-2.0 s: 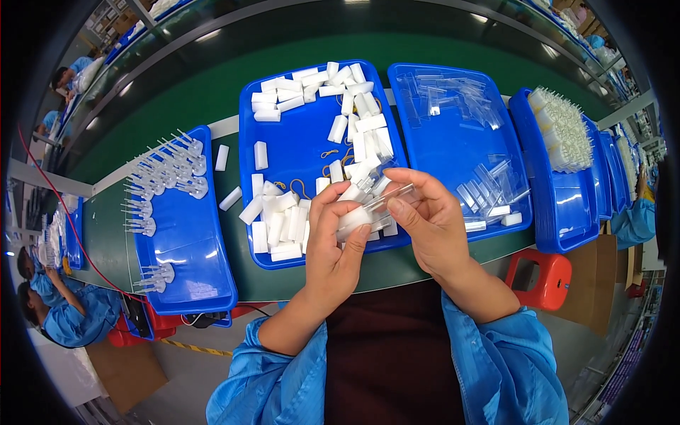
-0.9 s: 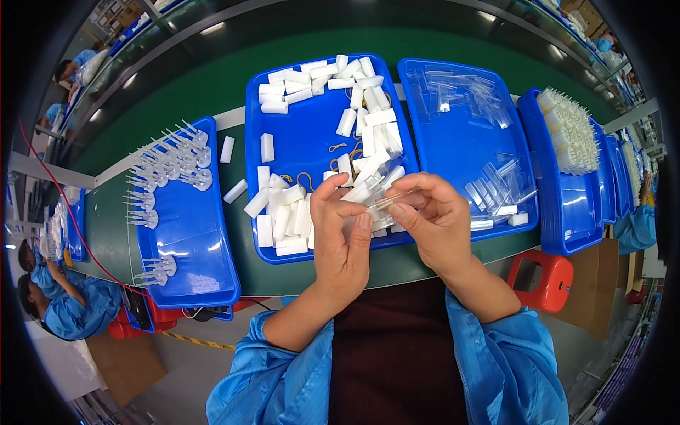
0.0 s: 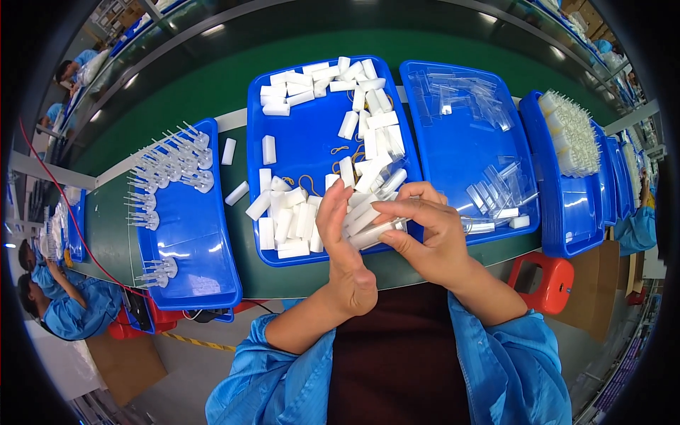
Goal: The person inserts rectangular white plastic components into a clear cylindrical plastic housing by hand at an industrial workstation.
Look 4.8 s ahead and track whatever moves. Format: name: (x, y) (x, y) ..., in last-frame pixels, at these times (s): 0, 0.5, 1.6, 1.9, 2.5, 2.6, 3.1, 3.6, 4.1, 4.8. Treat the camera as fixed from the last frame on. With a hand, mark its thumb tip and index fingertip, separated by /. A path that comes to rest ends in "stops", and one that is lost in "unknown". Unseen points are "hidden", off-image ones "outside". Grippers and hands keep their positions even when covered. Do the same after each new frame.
pronged plastic holder filled with white wedges: (363, 220) (381, 234) (363, 216) (361, 211) (360, 214) (361, 213) stops
clear plastic sleeve: hidden hidden (471, 143) (411, 188) (391, 199) (390, 199) (390, 201) (388, 206) (388, 210) (394, 213)
left hand: (369, 276)/(337, 195) (386, 254)/(381, 217) (360, 229)/(355, 213) (365, 234)/(352, 216) (368, 233)/(359, 216) (369, 232)/(358, 215) (367, 225)/(356, 210) (351, 225)/(350, 213) (359, 221)/(358, 214) (357, 224)/(351, 207)
right hand: (380, 240)/(375, 211) (397, 260)/(396, 240) (471, 155)/(471, 135) (413, 201)/(415, 155) (395, 205)/(389, 174) (394, 206)/(392, 173) (396, 206)/(392, 180) (390, 213)/(391, 187) (389, 217)/(393, 192) (397, 219)/(393, 202)

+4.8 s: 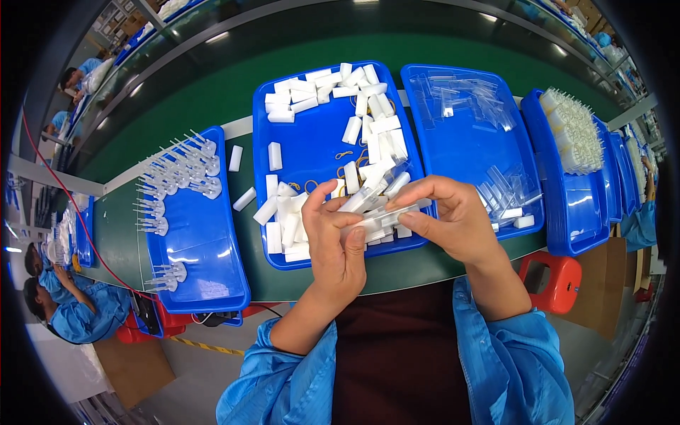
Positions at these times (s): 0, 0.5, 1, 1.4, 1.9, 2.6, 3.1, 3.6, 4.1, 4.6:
pronged plastic holder filled with white wedges: (368, 210) (368, 225) (366, 283) (308, 253) (303, 236) (385, 246) (384, 258) (406, 258) (431, 296) (615, 170)
clear plastic sleeve: (397, 215) (381, 239) hidden hidden hidden hidden hidden hidden hidden hidden
yellow rubber band: hidden hidden (301, 191) (313, 185) (325, 206) (349, 283) (365, 268) (384, 262) hidden hidden
left hand: (361, 226)/(355, 209) (379, 297)/(319, 195) (389, 318)/(398, 259) (346, 270)/(326, 238) (336, 245)/(323, 218) (395, 261)/(355, 177) (406, 263)/(337, 177) (412, 270)/(371, 183) (430, 304)/(422, 220) (223, 271)/(202, 245)
right hand: (400, 221)/(397, 204) (386, 247)/(382, 230) (387, 309)/(368, 289) (318, 185)/(315, 176) (343, 195)/(347, 187) (384, 345)/(347, 304) (441, 273)/(415, 211) (392, 269)/(396, 241) (413, 304)/(423, 289) (617, 160)/(625, 167)

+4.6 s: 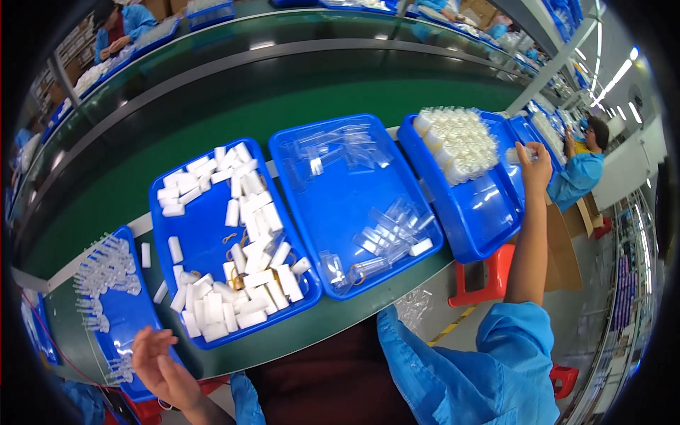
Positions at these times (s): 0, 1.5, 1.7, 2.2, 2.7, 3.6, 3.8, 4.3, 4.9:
round pronged plastic holder: hidden (143, 334) (174, 332) (241, 343) (255, 338) (248, 345) (223, 356) (193, 353) (238, 339)
white plastic wedge: hidden (234, 280) (242, 280) (273, 277) (286, 282) (263, 349) (243, 349) (209, 342) (256, 331)
white plastic wedge: hidden hidden hidden hidden hidden hidden hidden (225, 299) (240, 280)
left hand: (161, 357)/(138, 338) (165, 342)/(157, 344) (201, 342)/(182, 335) (255, 361)/(249, 350) (263, 355)/(257, 343) (262, 361)/(253, 350) (236, 372)/(226, 362) (210, 370)/(189, 357) (254, 356)/(251, 351)
right hand: (519, 145)/(530, 147) (238, 282)/(221, 272) (235, 276)/(217, 269) (266, 269)/(257, 237) (283, 267)/(265, 256) (271, 349)/(268, 339) (243, 329)/(225, 310) (234, 301)/(224, 288) (231, 267)/(219, 266)

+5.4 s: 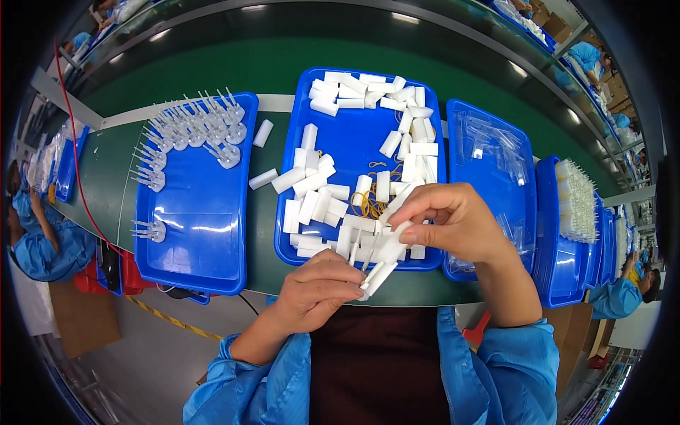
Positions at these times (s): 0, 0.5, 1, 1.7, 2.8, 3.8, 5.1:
round pronged plastic holder: (368, 276) (366, 281) (357, 284) (328, 272) (364, 274) (358, 291) (345, 260)
white plastic wedge: (394, 243) (394, 252) (361, 287) (337, 268) hidden hidden hidden
white plastic wedge: hidden hidden hidden (343, 192) (392, 228) (363, 288) (355, 257)
left hand: (355, 296)/(361, 292) (352, 300)/(358, 294) (349, 301)/(350, 287) (321, 297)/(317, 281) (354, 302)/(361, 291) (348, 306)/(342, 286) (344, 288)/(349, 281)
right hand: (401, 235)/(391, 219) (403, 248)/(400, 233) (378, 283)/(374, 269) (352, 197)/(322, 176) (413, 231)/(391, 211) (383, 285)/(377, 272) (373, 191)/(358, 176)

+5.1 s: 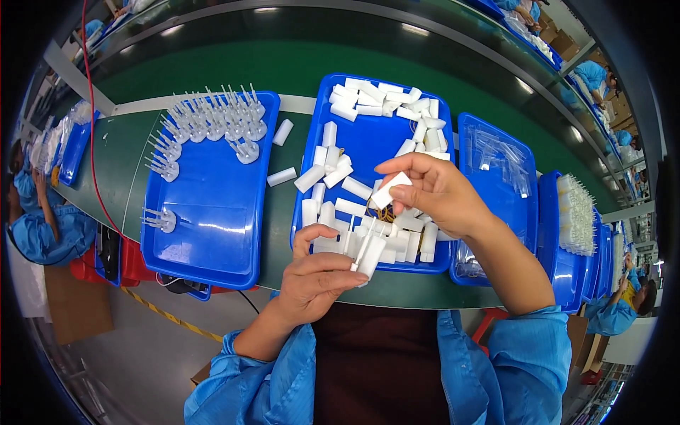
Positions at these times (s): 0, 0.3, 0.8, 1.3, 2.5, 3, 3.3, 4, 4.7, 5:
round pronged plastic holder: (361, 258) (375, 262) (379, 265) (378, 267) (374, 281) (349, 263) (351, 264) (372, 267) (385, 279) (389, 285)
white plastic wedge: (371, 256) (384, 265) (389, 269) (391, 269) hidden hidden hidden hidden hidden hidden
white plastic wedge: (391, 190) (400, 212) (410, 219) (402, 235) (378, 280) (344, 257) (348, 257) hidden hidden hidden
white plastic wedge: (357, 188) (357, 188) (357, 188) (357, 188) (357, 188) (357, 188) (350, 173) (382, 217) (397, 260) (389, 281)
left hand: (358, 286)/(365, 279) (368, 294)/(378, 288) (370, 299)/(381, 293) (371, 298)/(384, 292) (368, 297)/(363, 283) (347, 290)/(334, 271) (347, 288)/(337, 277) (364, 291)/(363, 280) (376, 302)/(382, 296) (380, 300)/(376, 289)
right hand: (391, 194)/(377, 179) (402, 190)/(380, 191) (407, 196)/(388, 200) (404, 226)/(391, 207) (395, 275)/(392, 261) (364, 193)/(358, 173) (363, 195)/(356, 180) (390, 219)/(391, 211) (405, 258)/(401, 241) (396, 278)/(394, 268)

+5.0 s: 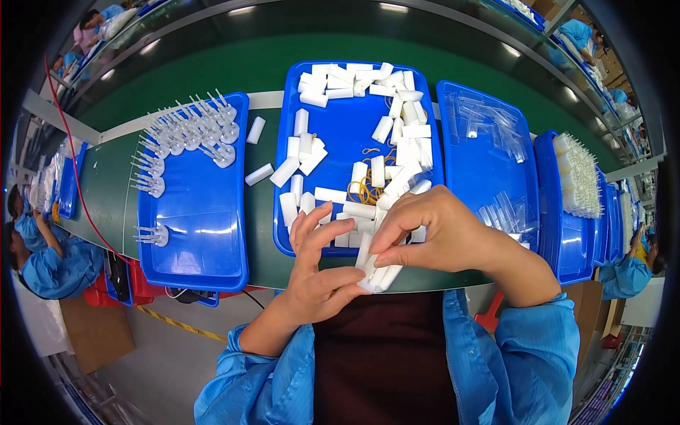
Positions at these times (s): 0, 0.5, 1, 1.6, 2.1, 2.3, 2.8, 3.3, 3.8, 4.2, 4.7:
round pronged plastic holder: (377, 271) (413, 262) (420, 247) (393, 221) (390, 219) (392, 217) (387, 216) stops
clear plastic sleeve: hidden hidden hidden (492, 171) (438, 205) (431, 208) (423, 211) (412, 209) (411, 209) (408, 214) (415, 210)
left hand: (371, 288)/(363, 277) (410, 277)/(413, 244) (416, 261)/(419, 240) (394, 238)/(397, 218) (395, 243)/(398, 218) (398, 241)/(398, 218) (397, 237)/(393, 214) (394, 230)/(389, 213) (389, 225)/(388, 213) (380, 220)/(384, 216) (388, 224)/(383, 210)
right hand: (381, 265)/(377, 254) (416, 265)/(423, 247) (505, 201)/(511, 189) (487, 182)/(490, 166) (448, 207)/(445, 174) (437, 210)/(432, 179) (431, 211)/(432, 188) (429, 210)/(427, 188) (423, 214)/(427, 191) (425, 217)/(428, 196) (426, 208)/(425, 189)

